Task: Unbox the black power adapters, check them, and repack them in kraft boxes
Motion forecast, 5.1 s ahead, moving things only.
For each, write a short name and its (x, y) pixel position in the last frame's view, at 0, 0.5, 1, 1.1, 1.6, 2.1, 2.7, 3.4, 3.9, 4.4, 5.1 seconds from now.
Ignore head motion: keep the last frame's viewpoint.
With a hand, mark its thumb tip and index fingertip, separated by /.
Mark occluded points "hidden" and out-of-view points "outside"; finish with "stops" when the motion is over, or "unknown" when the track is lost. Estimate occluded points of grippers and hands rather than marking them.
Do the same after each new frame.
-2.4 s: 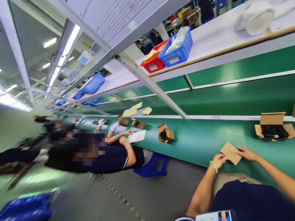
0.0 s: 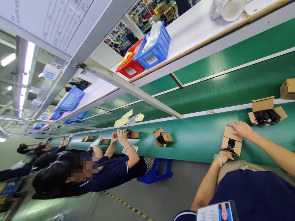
kraft cardboard box: (232, 142) (230, 145) (224, 144) (223, 145) (217, 146) (194, 151) stops
black power adapter with cable: (231, 145) (231, 145) (231, 145) (231, 145) (224, 145) (222, 147) (210, 150) (207, 148) (207, 149) (205, 149) (205, 145)
small black plug piece: hidden hidden hidden hidden (220, 144) (205, 151) (208, 152) (212, 155) (215, 159) stops
left hand: (233, 155)/(232, 158) (229, 145)/(224, 141) (219, 142)/(220, 145) (219, 143)/(218, 142) (220, 147)/(221, 146) (204, 146)/(205, 148) (219, 157)/(221, 141) (208, 143)/(218, 142) (212, 147)/(218, 142) (208, 146)/(215, 145) (209, 143)/(216, 139)
right hand: (234, 132)/(231, 124) (232, 145)/(228, 146) (240, 148)/(241, 150) (241, 147)/(243, 149) (231, 142)/(228, 143) (227, 144)/(228, 144) (219, 139)/(222, 142) (215, 146)/(213, 143) (217, 145)/(218, 149) (216, 144)/(212, 142) (215, 141)/(215, 139)

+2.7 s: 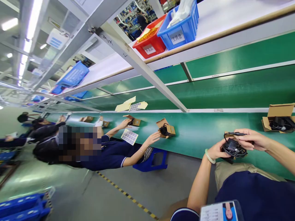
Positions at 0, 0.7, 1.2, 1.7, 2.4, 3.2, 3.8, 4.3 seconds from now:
black power adapter with cable: (233, 147) (228, 144) (230, 146) (227, 145) (228, 141) (233, 140) (229, 140) (219, 140)
small black plug piece: (216, 150) (223, 153) (227, 157) (225, 158) (227, 157) (232, 156) (231, 159) hidden
small silver label: hidden hidden (229, 144) (226, 143) (227, 140) (233, 139) (229, 142) (261, 174)
left hand: (232, 157)/(234, 141) (221, 140)/(231, 141) (225, 145)/(231, 141) (221, 144)/(227, 143) (224, 140)/(229, 138) (231, 143)/(232, 136) (226, 143)/(230, 140) (214, 136)/(227, 136)
right hand: (238, 137)/(239, 141) (229, 144)/(226, 141) (234, 144)/(232, 148) (231, 142)/(226, 140) (230, 139)/(228, 138) (233, 134)/(236, 144) (233, 141)/(237, 148) (259, 164)/(264, 172)

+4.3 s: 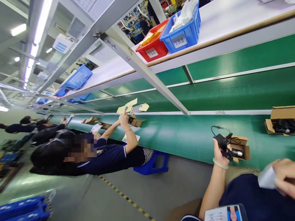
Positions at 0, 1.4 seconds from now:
black power adapter with cable: (222, 142) (230, 145)
small silver label: (267, 177) (246, 131)
left hand: (217, 137)/(230, 138) (222, 143)/(236, 141)
right hand: (265, 167)/(271, 175) (250, 141)/(240, 135)

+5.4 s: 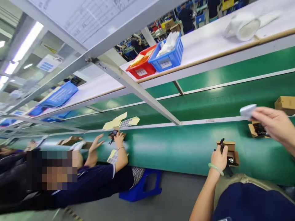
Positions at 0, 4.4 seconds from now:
black power adapter with cable: (224, 153) (143, 148)
left hand: (229, 148)/(224, 150) (210, 156)/(211, 158)
right hand: (253, 117)/(247, 115) (220, 151)/(217, 144)

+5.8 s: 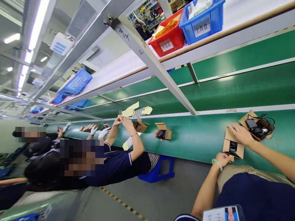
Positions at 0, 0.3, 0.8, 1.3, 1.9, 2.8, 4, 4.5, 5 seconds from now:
kraft cardboard box: (234, 145) (232, 146) (231, 145) (233, 143) (228, 149) (226, 148) (237, 159) stops
black power adapter with cable: (233, 149) (233, 149) (233, 149) (230, 150) (227, 153) (223, 154) (224, 142) (224, 145) (226, 146)
small black plug piece: hidden hidden (238, 141) (247, 150) (239, 139) (239, 139) hidden hidden hidden
right hand: (236, 133)/(230, 128) (234, 142)/(232, 141) (246, 144)/(246, 143) (244, 149)/(245, 150) (230, 148)/(228, 148) (223, 150)/(220, 150) (229, 138)/(226, 134) (231, 143)/(225, 141) (231, 144)/(226, 141)

